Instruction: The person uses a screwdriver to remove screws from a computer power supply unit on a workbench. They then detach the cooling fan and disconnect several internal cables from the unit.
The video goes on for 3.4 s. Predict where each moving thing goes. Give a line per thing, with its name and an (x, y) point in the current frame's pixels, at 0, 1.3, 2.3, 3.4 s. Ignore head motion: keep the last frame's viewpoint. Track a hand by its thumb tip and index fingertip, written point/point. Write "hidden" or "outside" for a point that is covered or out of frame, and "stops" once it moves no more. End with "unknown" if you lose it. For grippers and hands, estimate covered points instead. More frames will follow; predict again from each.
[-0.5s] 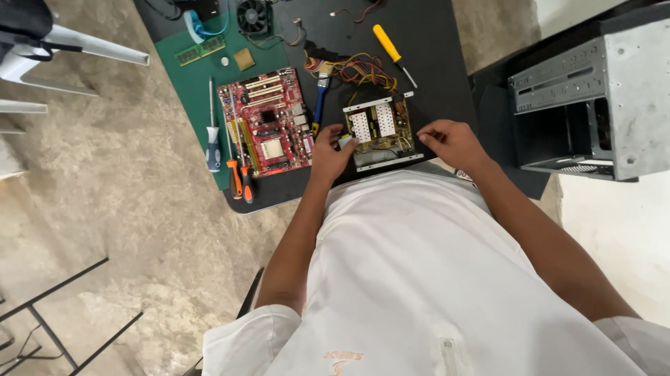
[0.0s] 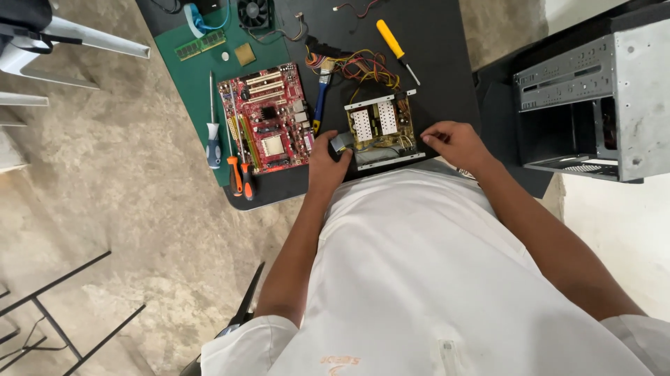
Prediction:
left hand: (349, 152)/(335, 131) (337, 145)/(335, 177) (234, 201)/(251, 167) (277, 225)/(306, 205)
right hand: (426, 137)/(423, 133) (421, 106)/(437, 146) (238, 194)/(230, 198) (245, 232)/(264, 224)

